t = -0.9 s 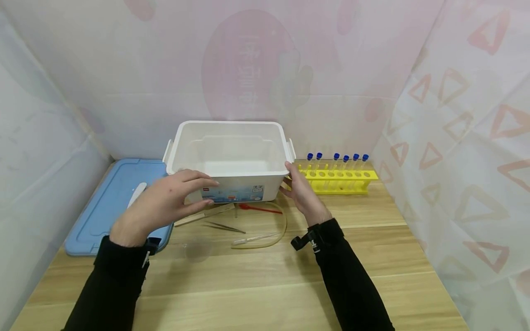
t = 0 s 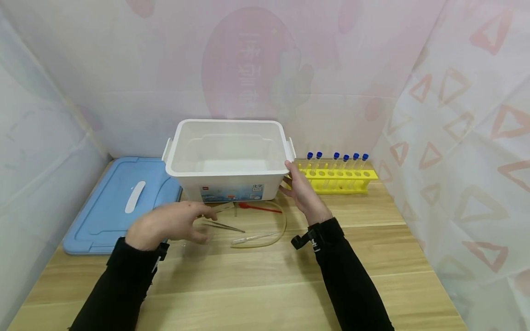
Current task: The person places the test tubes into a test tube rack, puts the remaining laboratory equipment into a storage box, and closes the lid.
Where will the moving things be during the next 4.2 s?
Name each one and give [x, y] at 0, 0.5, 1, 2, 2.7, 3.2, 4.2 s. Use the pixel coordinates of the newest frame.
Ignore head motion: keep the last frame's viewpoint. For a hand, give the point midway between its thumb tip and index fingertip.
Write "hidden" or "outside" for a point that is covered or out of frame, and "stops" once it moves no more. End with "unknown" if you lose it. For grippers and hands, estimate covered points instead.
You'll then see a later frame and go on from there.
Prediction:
clear round petri dish: [197, 248] [197, 248] [197, 246] [204, 216] [206, 188] [197, 163] [188, 146]
left hand: [207, 231] [194, 237] [195, 238] [200, 214] [193, 188] [184, 166] [185, 143]

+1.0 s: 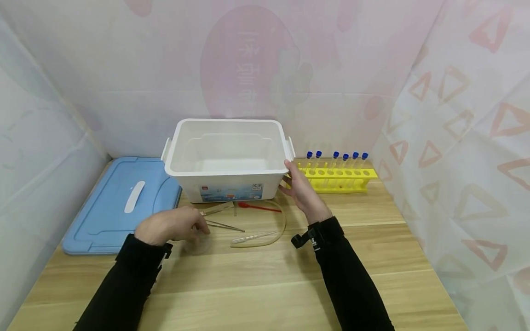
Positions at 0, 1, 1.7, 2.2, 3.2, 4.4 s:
clear round petri dish: [196, 246] [203, 215] [205, 187] [196, 163] [187, 146] hidden
left hand: [194, 238] [199, 214] [192, 187] [183, 166] [184, 143] [196, 155]

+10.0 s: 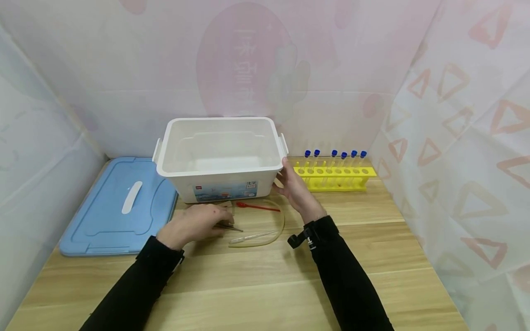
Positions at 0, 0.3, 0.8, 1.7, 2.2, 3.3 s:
metal tweezers: [224, 226] [224, 227] [226, 224] [225, 206] [216, 192] [201, 157]
left hand: [223, 230] [219, 229] [219, 226] [215, 207] [211, 195] [195, 160]

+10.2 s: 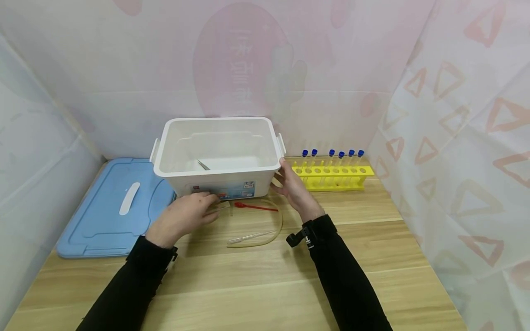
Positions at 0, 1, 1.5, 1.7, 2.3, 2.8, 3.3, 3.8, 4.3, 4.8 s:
wooden test tube clamp: [222, 205] [208, 217] [210, 216] [210, 214] [214, 204] [214, 187] [204, 163] [207, 146] [223, 147] [231, 150]
left hand: [212, 209] [207, 216] [205, 215] [208, 212] [214, 202] [215, 189] [205, 163] [206, 144] [222, 145] [227, 151]

